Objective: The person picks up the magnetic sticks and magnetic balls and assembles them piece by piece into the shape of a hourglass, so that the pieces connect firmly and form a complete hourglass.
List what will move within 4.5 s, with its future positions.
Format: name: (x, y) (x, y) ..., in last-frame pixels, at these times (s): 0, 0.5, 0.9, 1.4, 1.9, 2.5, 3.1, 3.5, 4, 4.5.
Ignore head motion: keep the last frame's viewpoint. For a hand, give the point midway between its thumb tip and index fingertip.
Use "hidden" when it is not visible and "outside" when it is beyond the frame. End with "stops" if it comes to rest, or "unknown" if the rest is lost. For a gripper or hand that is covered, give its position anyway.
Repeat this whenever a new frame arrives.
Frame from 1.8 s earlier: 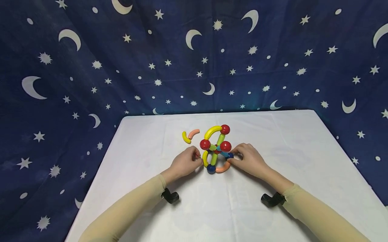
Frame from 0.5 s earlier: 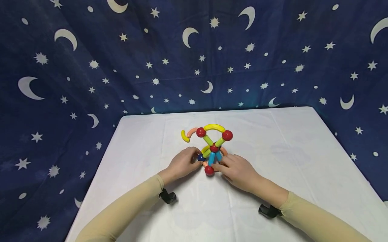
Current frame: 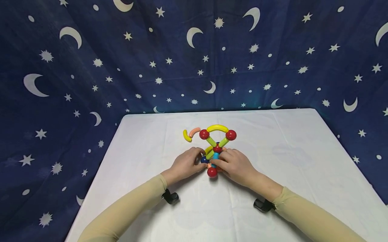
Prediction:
yellow curved magnetic stick: (186, 136) (186, 136) (186, 136) (186, 136) (186, 136) (186, 136) (186, 136) (189, 138) (184, 140) (178, 141)
left hand: (207, 161) (208, 162) (208, 162) (208, 162) (207, 158) (205, 161) (209, 151) (190, 135) (181, 138) (177, 144)
right hand: (215, 167) (221, 153) (222, 150) (222, 150) (231, 145) (225, 146) (234, 156) stops

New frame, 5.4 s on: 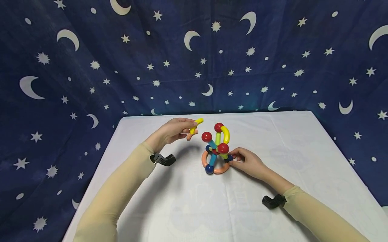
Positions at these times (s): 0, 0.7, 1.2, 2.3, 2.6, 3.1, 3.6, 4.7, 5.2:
yellow curved magnetic stick: (195, 125) (204, 121) (205, 124) (206, 126) (206, 127) (206, 126) (206, 127) hidden (226, 131)
left hand: (197, 124) (207, 121) (209, 123) (211, 126) (211, 126) (210, 126) (191, 143) (201, 159) (201, 158)
right hand: (231, 159) (231, 160) (231, 160) (231, 159) (230, 159) (230, 160) (230, 159) (227, 168) (226, 168)

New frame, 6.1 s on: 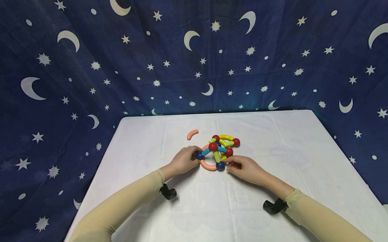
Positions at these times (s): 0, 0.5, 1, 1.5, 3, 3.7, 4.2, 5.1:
left hand: (202, 158) (202, 157) (202, 156) (202, 143) (212, 143) stops
right hand: (226, 168) (226, 168) (228, 165) (241, 140) (231, 132) (229, 129) (229, 124) (226, 120)

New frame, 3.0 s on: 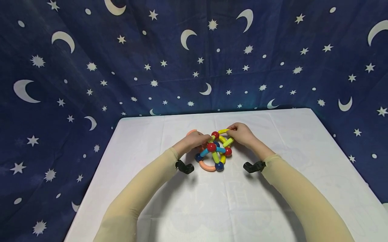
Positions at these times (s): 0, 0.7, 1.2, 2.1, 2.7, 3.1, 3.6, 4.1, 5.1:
yellow curved magnetic stick: (222, 139) (222, 139) (224, 134) (221, 132) (219, 132) (218, 131) (217, 132) (214, 129) hidden
left hand: (211, 144) (211, 144) (212, 142) (213, 142) (214, 149) (214, 149) (216, 150) (220, 146) (213, 149)
right hand: (229, 132) (227, 128) (228, 124) (225, 120) (222, 121) (221, 120) (220, 121) (216, 119) (204, 128)

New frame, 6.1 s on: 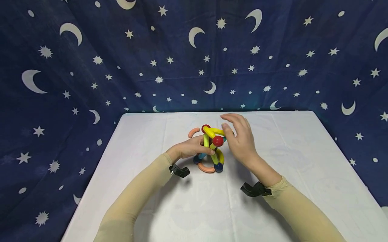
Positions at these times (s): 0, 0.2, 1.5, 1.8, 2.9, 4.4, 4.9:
magnetic stick-and-ball hourglass structure: (211, 149) (212, 148) (212, 147) (211, 148) (208, 149) (198, 152) (198, 152)
yellow curved magnetic stick: (218, 132) (219, 132) (214, 128) (214, 126) (210, 126) (194, 130) (193, 130)
pink curved magnetic stick: (193, 132) (193, 132) (193, 132) (193, 132) (193, 132) (193, 132) (202, 135)
left hand: (217, 149) (217, 149) (210, 140) (215, 147) (214, 148) (204, 154) (205, 153)
right hand: (222, 122) (228, 124) (222, 131) (221, 130) (219, 129) (196, 131) (207, 137)

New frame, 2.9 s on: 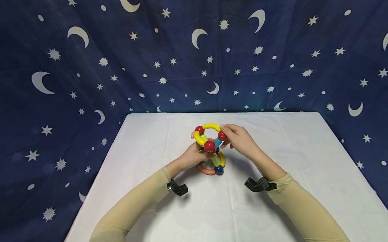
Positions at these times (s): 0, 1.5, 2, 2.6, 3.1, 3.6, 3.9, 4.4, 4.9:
magnetic stick-and-ball hourglass structure: (210, 149) (200, 153) (200, 153) stops
yellow curved magnetic stick: (212, 126) (196, 130) stops
pink curved magnetic stick: (193, 134) (193, 134) (204, 134) (234, 130) (223, 137) (222, 138) stops
left hand: (216, 148) (206, 154) (207, 153) stops
right hand: (221, 129) (198, 131) (209, 137) (232, 129) (223, 134) (221, 134) (218, 137) stops

